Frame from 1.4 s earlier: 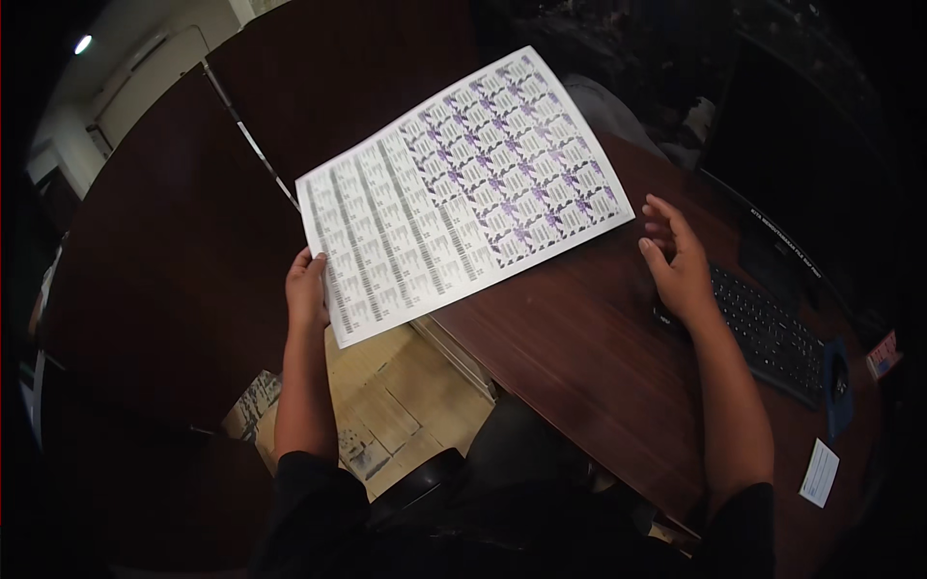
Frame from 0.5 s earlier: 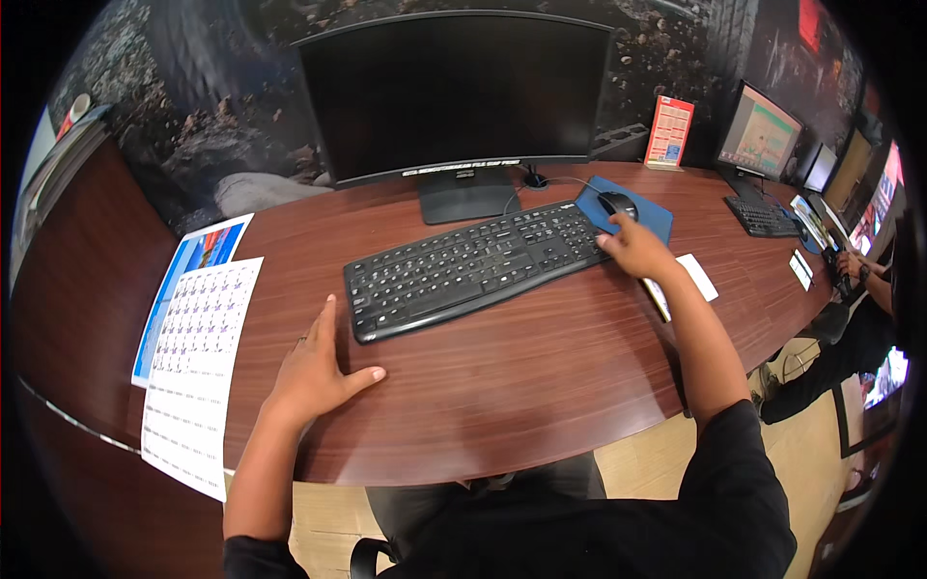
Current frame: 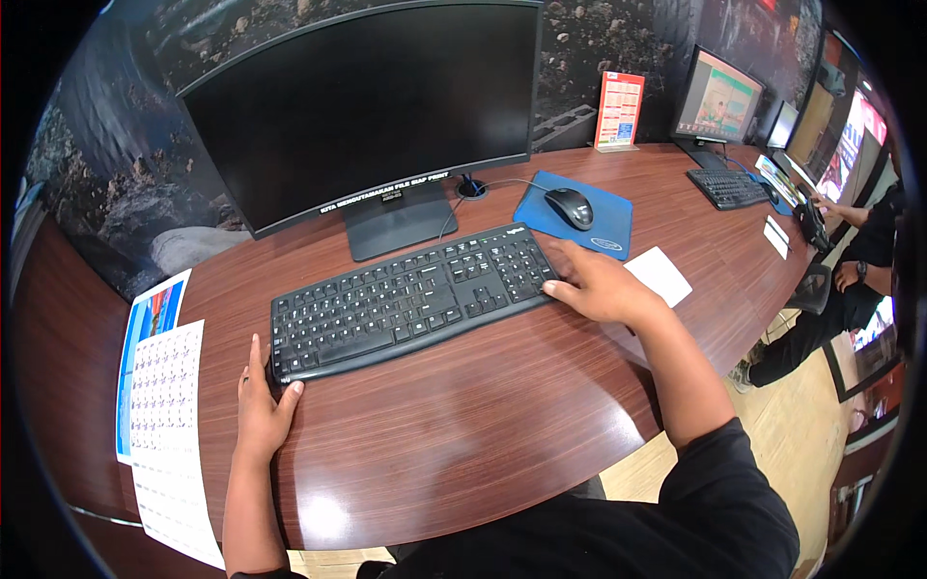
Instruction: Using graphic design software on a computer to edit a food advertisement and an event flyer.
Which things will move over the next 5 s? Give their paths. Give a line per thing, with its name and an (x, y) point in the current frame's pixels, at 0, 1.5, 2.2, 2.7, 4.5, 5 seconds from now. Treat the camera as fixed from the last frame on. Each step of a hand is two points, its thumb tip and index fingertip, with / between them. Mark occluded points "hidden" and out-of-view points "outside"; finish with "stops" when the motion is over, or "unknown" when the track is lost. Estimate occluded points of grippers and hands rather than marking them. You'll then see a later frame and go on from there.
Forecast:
black wired mouse: (569, 207) (569, 207) (589, 238) (585, 234) (589, 237) (572, 233)
blue mouse pad: (579, 219) (596, 251) stops
left hand: (299, 387)/(253, 335) (316, 389)/(261, 332) (353, 374)/(329, 324) (389, 377)/(378, 337) outside (302, 120)/(194, 61)
right hand: (553, 284)/(560, 248) (617, 244)/(624, 212) (584, 238)/(585, 213) stops

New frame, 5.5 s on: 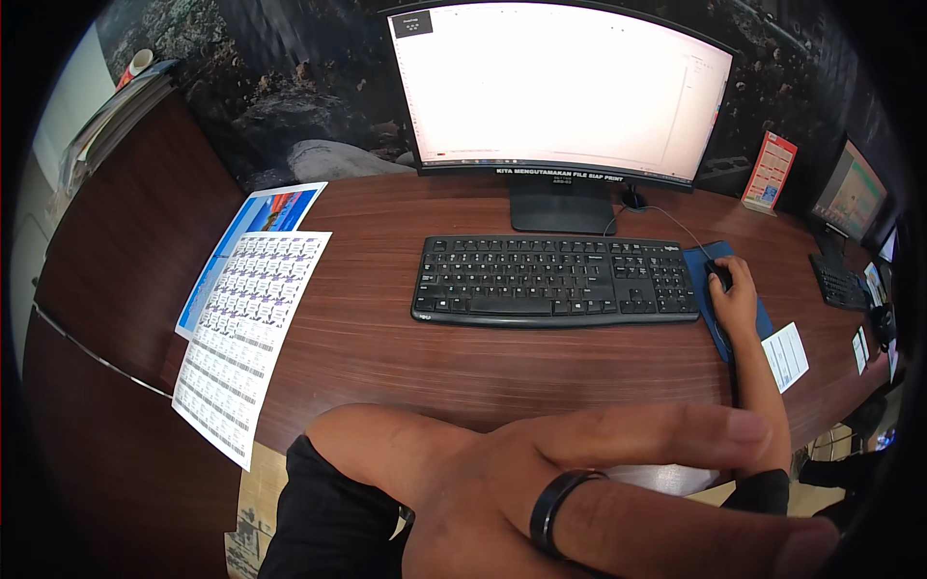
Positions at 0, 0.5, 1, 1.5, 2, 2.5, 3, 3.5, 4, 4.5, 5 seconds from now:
left hand: (721, 365)/(686, 329) (734, 444)/(694, 423) (631, 512)/(575, 472) (405, 274)/(395, 249) (440, 301)/(403, 248) (452, 316)/(409, 250) unknown

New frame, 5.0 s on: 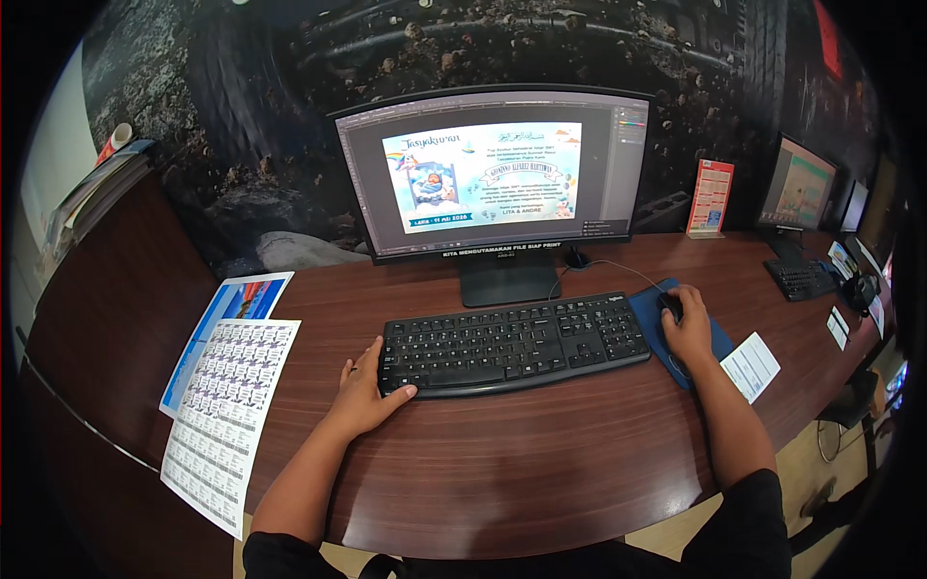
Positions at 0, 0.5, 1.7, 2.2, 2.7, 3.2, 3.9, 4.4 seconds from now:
left hand: (413, 392)/(375, 339) (414, 390)/(376, 338) (419, 396)/(419, 366) (408, 395)/(374, 340) (405, 396)/(371, 341) (403, 397)/(370, 343) (410, 397)/(381, 345) (410, 398)/(381, 346)
right hand: (667, 313)/(671, 295) (663, 317)/(665, 301) (509, 341)/(504, 330) (654, 361)/(653, 343) (650, 367)/(647, 345) (659, 338)/(660, 322) (658, 314)/(660, 298) (658, 314)/(659, 299)

